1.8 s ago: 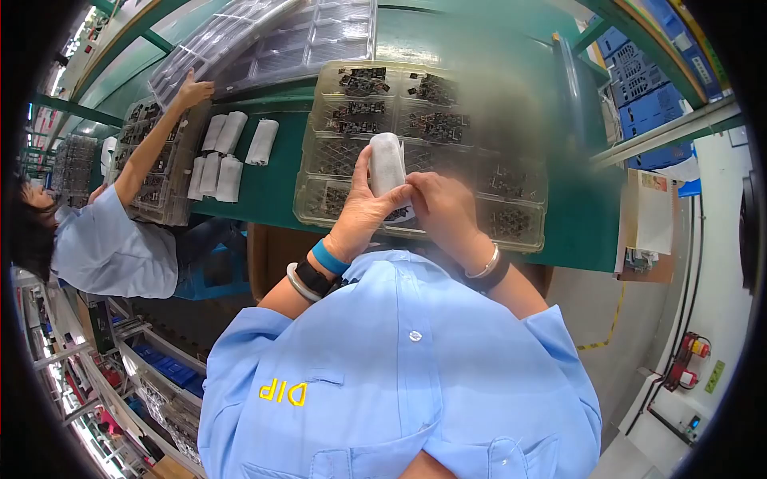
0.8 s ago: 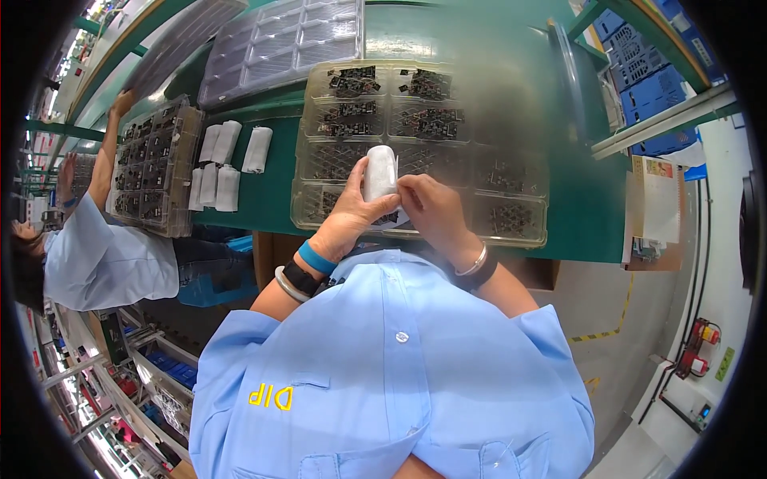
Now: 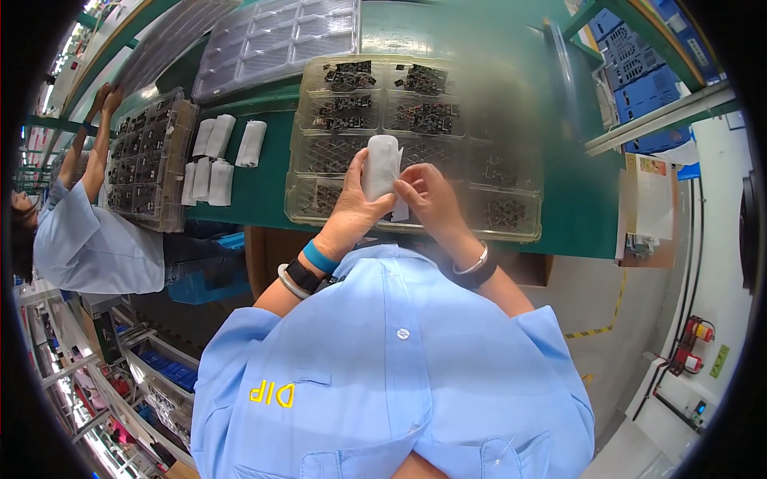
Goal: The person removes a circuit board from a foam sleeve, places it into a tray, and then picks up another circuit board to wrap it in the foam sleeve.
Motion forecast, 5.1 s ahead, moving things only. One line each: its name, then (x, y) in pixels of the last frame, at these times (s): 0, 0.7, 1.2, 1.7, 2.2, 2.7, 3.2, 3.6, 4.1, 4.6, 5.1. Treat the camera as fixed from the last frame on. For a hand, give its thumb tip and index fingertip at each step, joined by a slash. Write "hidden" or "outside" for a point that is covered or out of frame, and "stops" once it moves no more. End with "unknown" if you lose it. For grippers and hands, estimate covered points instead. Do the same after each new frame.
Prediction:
white foam sleeve: (382, 170) (392, 168) (418, 124) (448, 73) (424, 73) (468, 82) (536, 101) (554, 96) (516, 137) (511, 167) (434, 139)
stack of small circuit boards: (385, 186) (389, 167) (371, 166) (371, 158) (381, 155) (375, 165) (383, 165) (394, 153) hidden hidden hidden
left hand: (394, 198)/(368, 151) (368, 174)/(394, 158) (359, 148)/(379, 141) (370, 144)/(380, 141) (370, 143)/(383, 139) (388, 151)/(391, 144) (392, 164)/(382, 148) (400, 170)/(390, 140) (378, 188)/(398, 171) (365, 216)/(394, 168) (428, 152)/(437, 122)
right hand: (398, 182)/(404, 177) (442, 149)/(437, 147) (467, 85)/(458, 85) (498, 8)/outside outside outside (687, 40)/outside (702, 121)/(695, 77) (659, 122)/(633, 83) (644, 136)/(610, 102) (437, 109)/(434, 108)

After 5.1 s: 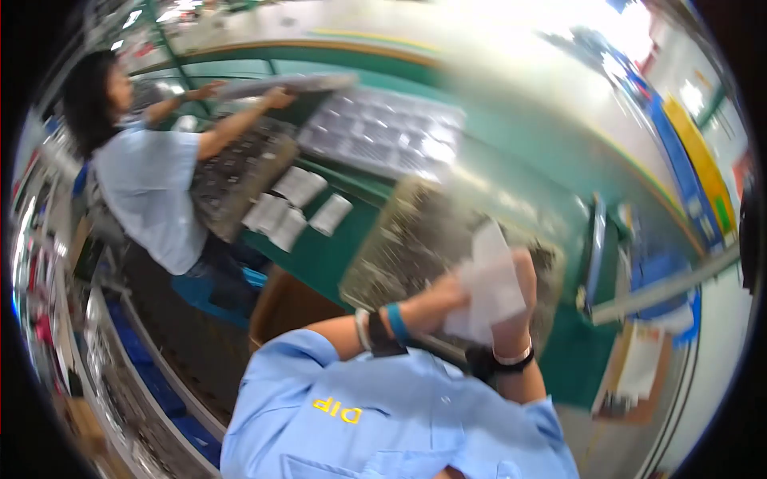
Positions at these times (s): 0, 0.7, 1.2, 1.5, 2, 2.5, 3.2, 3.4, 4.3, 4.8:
white foam sleeve: (489, 285) (479, 282) (453, 279) (461, 293) (445, 283) (447, 292) (433, 278) (427, 270) (462, 328) (523, 417)
left hand: (480, 292)/(492, 271) (462, 289)/(477, 276) (443, 280)/(460, 269) (443, 294)/(461, 287) (450, 278)/(452, 268) (443, 280)/(452, 275) (439, 273)/(433, 268) (437, 272)/(434, 264) (468, 324)/(473, 308) (435, 307)/(441, 300)
right hand: (503, 267)/(500, 266) (515, 258)/(503, 253) (487, 254)/(472, 263) (496, 269)/(480, 278) (462, 283)/(457, 285) (468, 279)/(463, 280) (440, 291)/(446, 283) (428, 302)/(435, 285) (462, 338)/(463, 334) (523, 423)/(520, 421)

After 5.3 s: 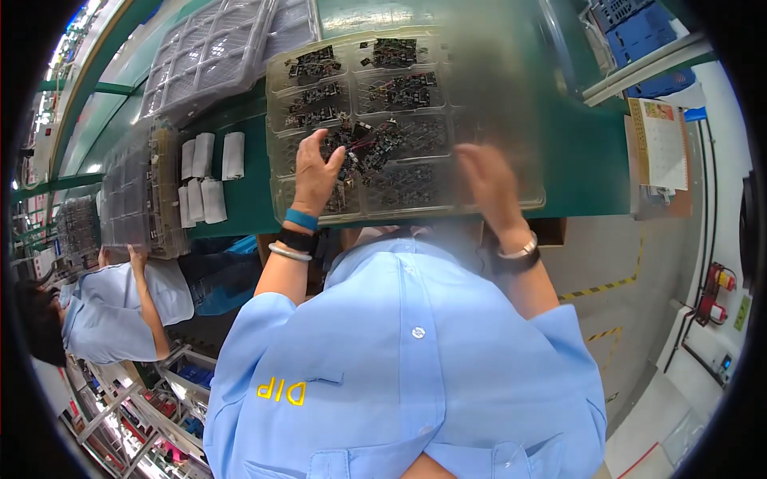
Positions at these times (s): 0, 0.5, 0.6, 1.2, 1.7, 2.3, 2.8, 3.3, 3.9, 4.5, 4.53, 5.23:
small circuit board with wires: (381, 141) (391, 136) (394, 136) (500, 183) (505, 177) stops
small circuit board with wires: hidden hidden hidden hidden hidden hidden hidden hidden hidden (383, 143) (384, 144) (430, 179)
left hand: (340, 149)/(329, 133) (355, 159)/(351, 141) (355, 157)/(352, 140) (353, 154)/(350, 140) (350, 156)/(347, 148) (363, 159)/(355, 151) (361, 152)/(357, 144) (454, 224)/(466, 183) (415, 204)/(423, 182) (317, 151)/(326, 143) (321, 155)/(329, 146) (414, 192)/(421, 182)
right hand: (466, 160)/(463, 150) (395, 155)/(389, 140) (398, 161)/(391, 146) (524, 196)/(528, 179) (525, 185)/(527, 165) (561, 144)/(554, 134) (496, 147)/(488, 139) (439, 52)/(431, 43) (410, 105)/(400, 94) (403, 167)/(392, 153) (404, 165)/(393, 152) (438, 175)/(433, 167)

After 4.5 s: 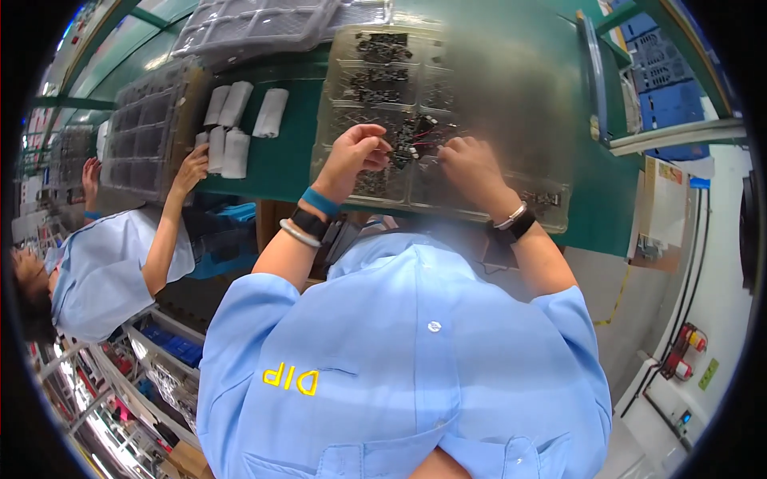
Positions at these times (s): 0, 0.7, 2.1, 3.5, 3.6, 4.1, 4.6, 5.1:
stack of small circuit boards: (409, 139) (409, 139) (402, 138) (371, 129) (365, 132) (374, 142) (388, 150) (358, 155)
small circuit board with wires: (436, 141) (475, 184) (542, 205) stops
small circuit board with wires: hidden hidden hidden (469, 130) (467, 124) (445, 124) (451, 163) (447, 141)
left hand: (376, 135)/(384, 129) (461, 193)/(465, 185) (391, 135)/(393, 123) (375, 130)/(369, 113) (367, 133)/(362, 117) (376, 141)/(377, 127) (396, 142)/(397, 130) (360, 141)/(362, 132)
right hand: (449, 166)/(442, 151) (486, 182)/(482, 174) (473, 172)/(472, 163) (480, 135)/(478, 124) (484, 131)/(484, 119) (453, 137)/(450, 127) (460, 146)/(454, 137) (459, 157)/(456, 138)

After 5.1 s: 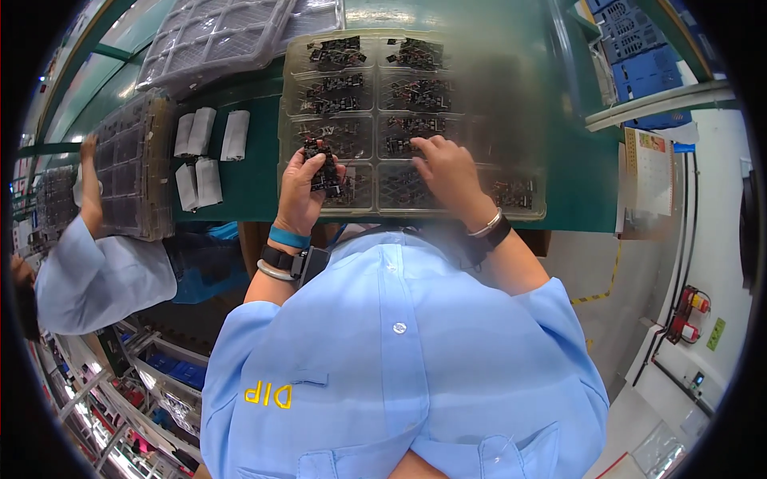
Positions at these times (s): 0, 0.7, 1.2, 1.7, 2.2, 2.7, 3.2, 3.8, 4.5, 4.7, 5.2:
stack of small circuit boards: (321, 168) (367, 160) (343, 180) (402, 208) (380, 212) (409, 206) (373, 199) (419, 185) (409, 207) (411, 209) (386, 213)
small circuit board with wires: hidden (389, 158) (416, 185) (420, 186) (419, 179) (428, 182) (415, 184) (428, 174) (417, 175) (417, 173) (409, 178)
left hand: (320, 154)/(321, 145) (371, 151)/(375, 138) (352, 176)/(352, 163) (399, 217)/(405, 206) (381, 222)/(386, 211) (405, 216)/(409, 205) (373, 210)/(376, 200) (411, 194)/(416, 185) (400, 214)/(407, 203) (401, 216)/(408, 205) (385, 221)/(390, 210)
right hand: (423, 156)/(418, 137) (401, 172)/(397, 166) (441, 188)/(437, 177) (438, 194)/(436, 180) (441, 187)/(439, 180) (446, 187)/(444, 180) (433, 198)/(431, 194) (446, 175)/(450, 175) (433, 183)/(434, 166) (433, 181)/(437, 161) (432, 184)/(430, 172)

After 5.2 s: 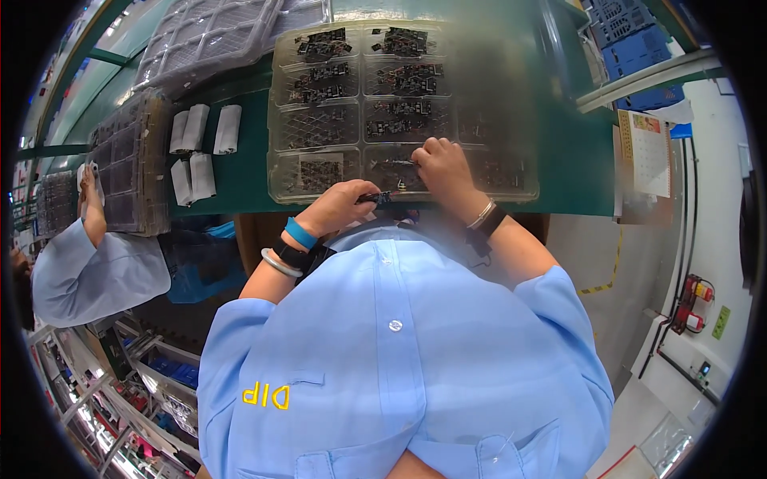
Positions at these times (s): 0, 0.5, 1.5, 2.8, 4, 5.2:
stack of small circuit boards: (375, 198) (392, 195) (412, 160) (403, 171) hidden hidden
white foam-wrapped bundle of boards: (226, 129) (226, 129) (226, 129) (218, 136) (344, 145) (340, 134)
left hand: (374, 205)/(379, 194) (388, 204)/(395, 192) (406, 174)/(410, 168) (218, 148)/(208, 138) (331, 138)/(329, 116) (344, 133)/(340, 111)
right hand: (421, 167)/(418, 155) (425, 179)/(422, 167) (423, 183)/(421, 178) (442, 173)/(439, 165) (375, 162)/(362, 136) (362, 147)/(358, 134)

